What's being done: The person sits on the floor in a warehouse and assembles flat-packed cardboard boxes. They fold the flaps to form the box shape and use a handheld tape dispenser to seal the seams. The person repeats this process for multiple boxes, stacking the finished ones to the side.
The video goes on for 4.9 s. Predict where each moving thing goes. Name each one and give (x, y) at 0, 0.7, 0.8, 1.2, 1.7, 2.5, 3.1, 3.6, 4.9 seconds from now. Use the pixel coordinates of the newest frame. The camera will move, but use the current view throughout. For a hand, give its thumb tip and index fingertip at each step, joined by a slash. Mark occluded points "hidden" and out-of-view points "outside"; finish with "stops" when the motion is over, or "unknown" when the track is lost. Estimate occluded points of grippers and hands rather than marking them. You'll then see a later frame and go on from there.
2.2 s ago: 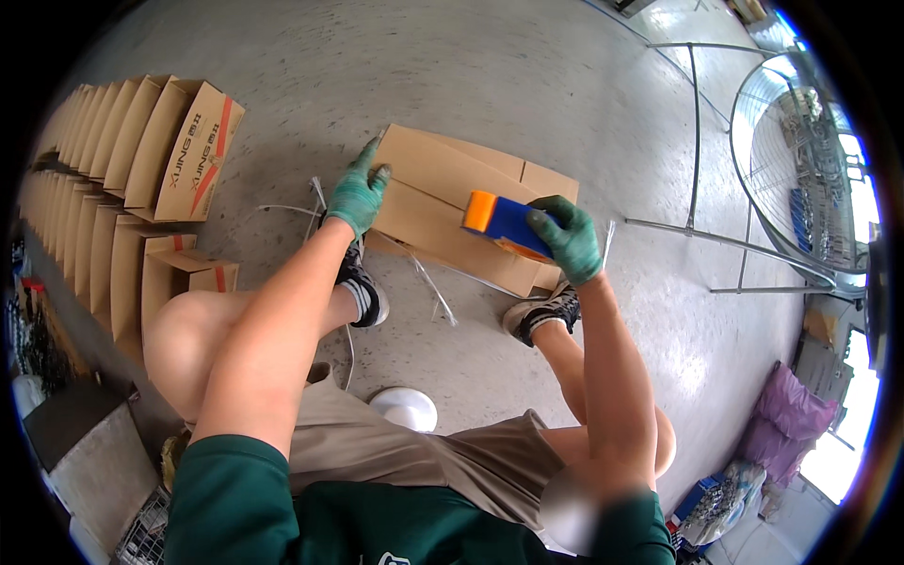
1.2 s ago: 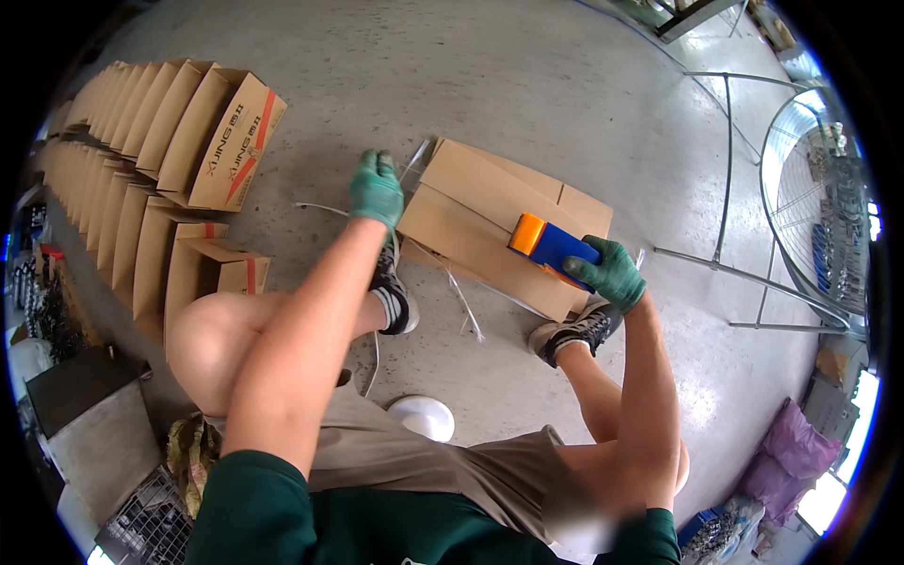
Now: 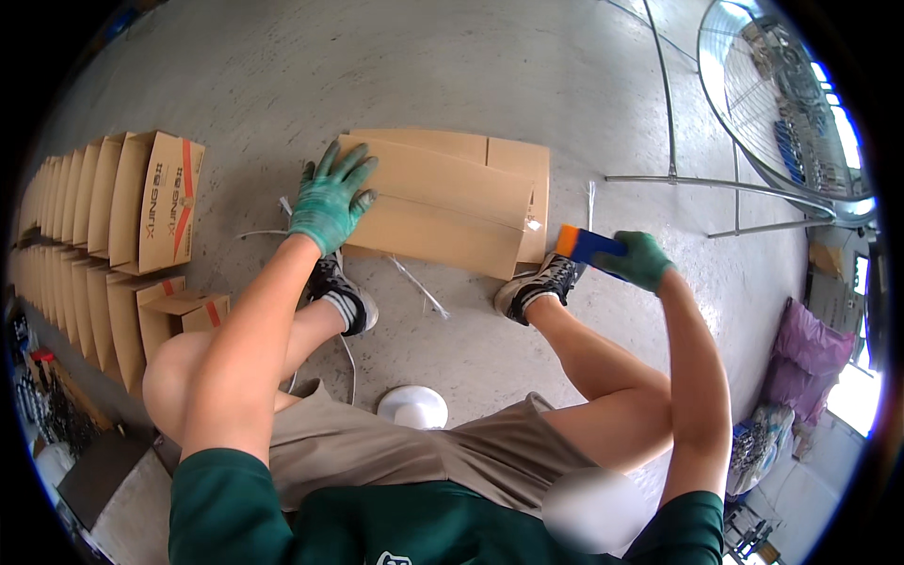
blue and orange tape dispenser: (590, 249) (541, 227) (539, 225) (530, 232) (530, 232) (530, 232) (533, 227) (527, 227) (537, 218)
brown cardboard box with red print: (435, 209) (442, 206) (439, 206) (434, 203) (430, 201) (210, 193) (192, 186) (191, 200) (191, 200)
brown cardboard box with red print: (494, 154) (494, 154) (494, 154) (494, 154) (494, 154) (494, 154) (494, 154) (494, 154) (443, 149)
left hand: (366, 192)/(371, 159) (361, 192)/(374, 161) (362, 189)/(378, 160) (356, 188)/(369, 153) (335, 179)/(331, 169) (166, 312)/(171, 310) (211, 255)/(200, 237) (284, 178)/(290, 164) (270, 157)/(267, 138)
right hand: (598, 263)/(610, 253) (515, 239)/(518, 219) (525, 234)/(529, 216) (408, 176)/(418, 143) (510, 177)/(521, 175) (328, 202)/(320, 181) (526, 261)/(517, 246) (505, 262)/(505, 234) (527, 232)/(528, 214)

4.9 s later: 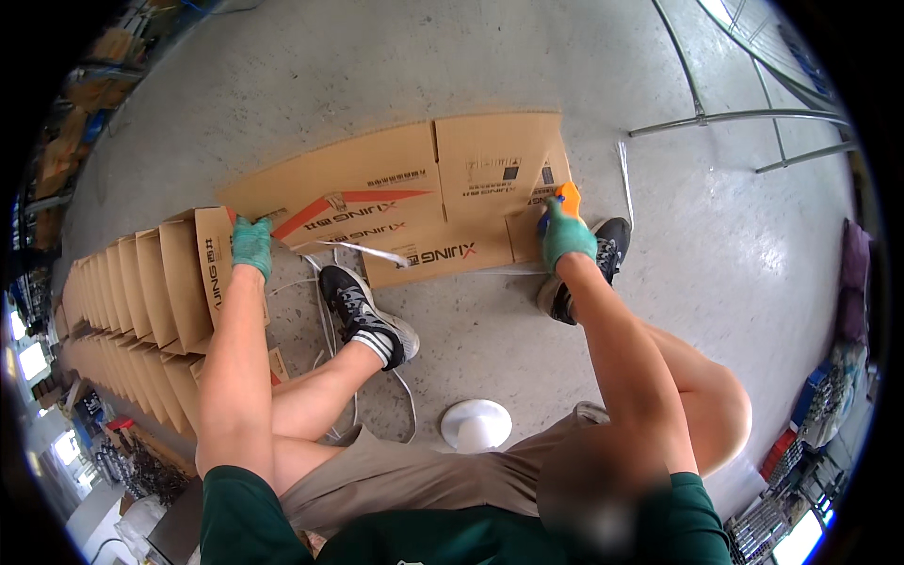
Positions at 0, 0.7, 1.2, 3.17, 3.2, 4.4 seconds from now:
blue and orange tape dispenser: (564, 203) hidden hidden (545, 232) (545, 232) (478, 227)
brown cardboard box with red print: (403, 184) (405, 238) (407, 231) (428, 229) (426, 230) (416, 228)
left hand: (273, 213)/(265, 194) (279, 205)/(272, 213) (304, 231)/(295, 228) (331, 226)/(314, 199) (332, 224)/(316, 198) (344, 214)/(321, 189)
right hand: (558, 221)/(554, 200) (542, 232)/(513, 204) (525, 227)/(506, 225) (537, 193)/(552, 164) (546, 195)/(557, 170) (493, 227)/(507, 208)

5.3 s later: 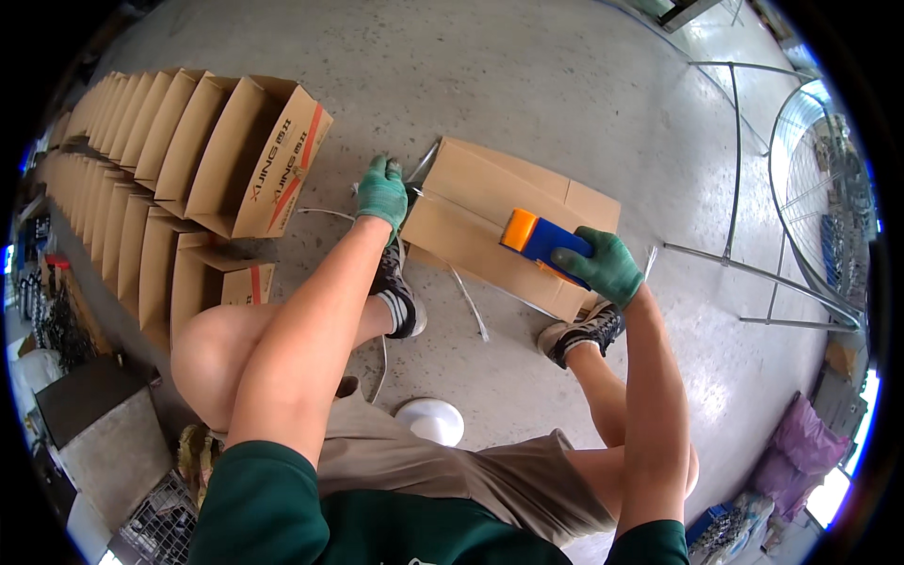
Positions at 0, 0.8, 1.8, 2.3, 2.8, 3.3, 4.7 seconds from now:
blue and orange tape dispenser: (545, 244) (615, 283) (615, 291) (591, 277) (589, 290) (589, 290) (585, 270)
brown cardboard box with red print: (487, 226) (505, 232) (524, 238) (525, 238) (518, 232) (520, 197) (297, 181)
left hand: (395, 160)/(390, 162) (441, 189)/(448, 164) (450, 202)/(447, 157) (459, 203)/(456, 160) (433, 182)/(437, 154) (387, 87)/(418, 122) (328, 259)/(326, 238)
right hand: (556, 256)/(568, 251) (621, 295)/(632, 294) (585, 295)/(586, 286) (586, 278)/(592, 261) (535, 213)/(552, 188) (638, 229)/(627, 207) (536, 288)/(531, 273)

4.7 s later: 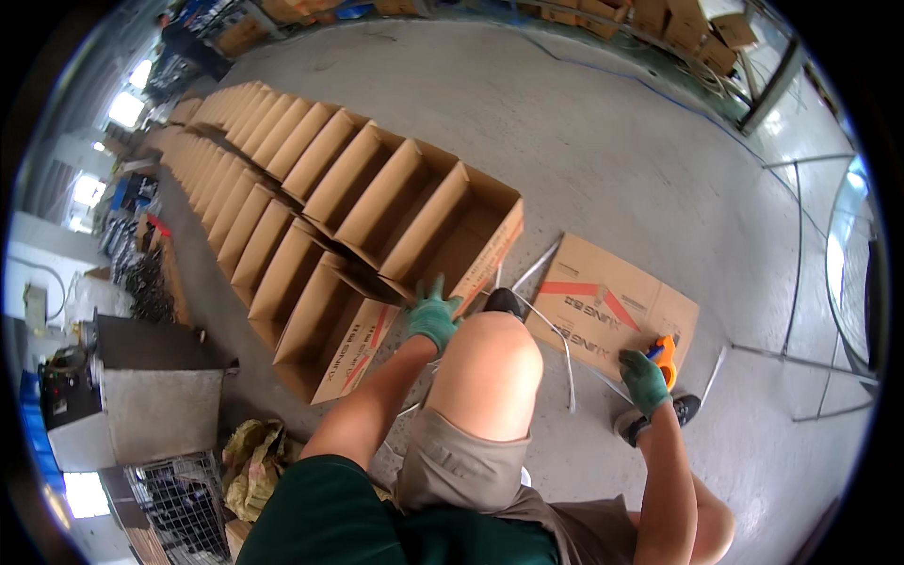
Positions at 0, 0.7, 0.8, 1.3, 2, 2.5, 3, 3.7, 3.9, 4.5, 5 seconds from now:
blue and orange tape dispenser: (662, 360) (656, 363) (656, 363) (657, 361) (655, 367) (655, 368) (669, 362) (701, 370) stops
brown cardboard box with red print: (400, 202) (381, 186) (365, 175) (345, 167) stops
brown cardboard box with red print: (455, 240) (434, 211) (414, 203) (400, 201) stops
brown cardboard box with red print: (612, 308) (612, 308) (612, 308) (612, 308) (612, 308) (663, 297) (672, 277) (750, 324) (736, 337) (716, 347) (686, 336)
left hand: (456, 314)/(458, 296) (486, 246)/(475, 217) (472, 232)/(461, 207) (484, 240)/(490, 235) (529, 274)/(530, 274) (533, 278)/(528, 264) (530, 235)/(534, 225) (532, 220)/(518, 201) (536, 225)/(527, 219) (549, 245)/(536, 242) (567, 319)/(564, 286)
right hand: (622, 371)/(619, 358) (636, 393)/(631, 381) (637, 395)/(633, 382) (643, 381)/(647, 370) (631, 385)/(637, 366) (633, 388)/(632, 375) (644, 379)/(646, 368) (680, 335)/(688, 296) (674, 347)/(680, 315) (667, 351)/(661, 342) (661, 351)/(671, 340)

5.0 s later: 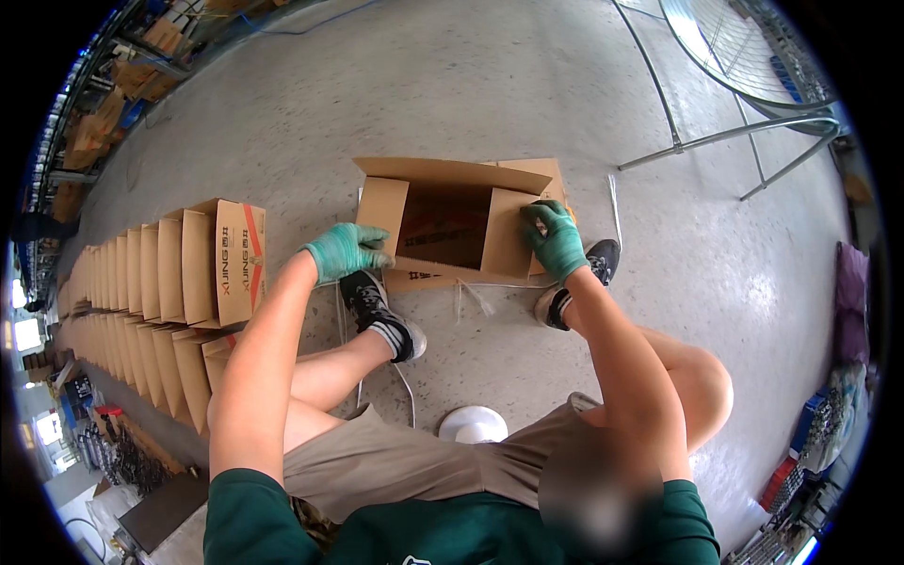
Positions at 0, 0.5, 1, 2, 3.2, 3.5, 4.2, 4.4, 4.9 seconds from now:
blue and orange tape dispenser: (556, 223) (556, 223) (556, 223) (496, 197) (463, 230) (464, 231) (597, 235) (581, 237) (553, 225)
brown cardboard box with red print: (449, 220) (450, 228) (445, 237) (449, 233) (415, 239) (430, 236) (440, 237) stops
left hand: (391, 265)/(381, 234) (397, 224)/(355, 187) (370, 231)/(357, 205) (370, 230)/(369, 202) (333, 229)/(336, 233) (355, 236)/(353, 236) (386, 231)/(378, 208) (392, 236)/(375, 207) (387, 241)/(371, 212)
right hand: (523, 224)/(527, 207) (524, 228)/(524, 212) (523, 237)/(531, 195) (555, 191)/(528, 172) (493, 239)/(501, 227) (485, 239)/(498, 228) (610, 244)/(623, 238) (594, 249)/(607, 236) (543, 249)/(539, 234)

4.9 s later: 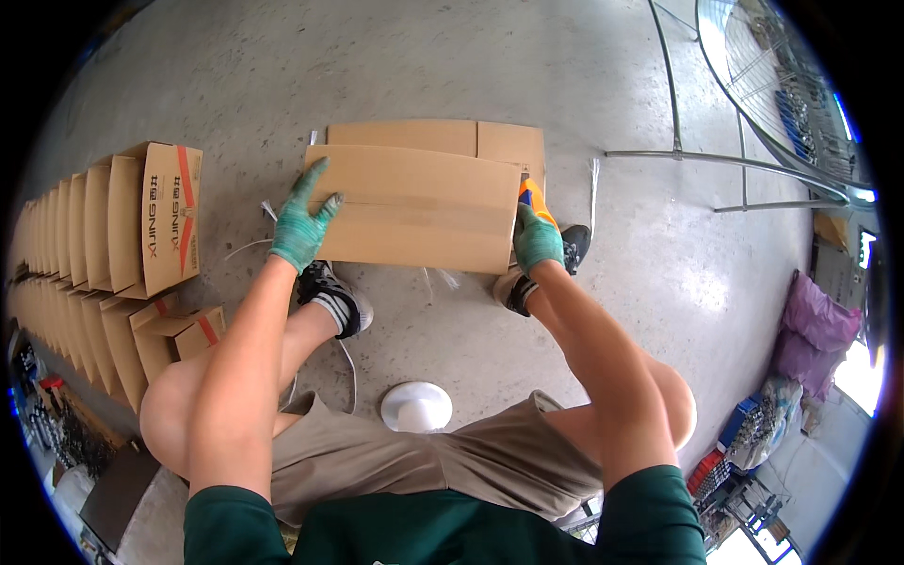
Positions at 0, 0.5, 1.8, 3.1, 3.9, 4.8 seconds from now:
blue and orange tape dispenser: (534, 205) (524, 218) (524, 218) (521, 212) (520, 211) (600, 206)
brown cardboard box with red print: (412, 208) (406, 205) (181, 228) (151, 216) stops
brown cardboard box with red print: (466, 138) (466, 138) (466, 138) (466, 138) (444, 161) (445, 168)
left hand: (341, 200)/(326, 163) (331, 189)/(327, 160) (220, 320)/(214, 309) (246, 193)/(253, 183) (332, 178)/(334, 166) (287, 167)/(275, 153)
right hand: (514, 225)/(511, 208) (439, 162)/(442, 136) (364, 222)/(343, 197) (532, 255)/(531, 238) (508, 239)/(503, 223) (536, 175)/(534, 130)

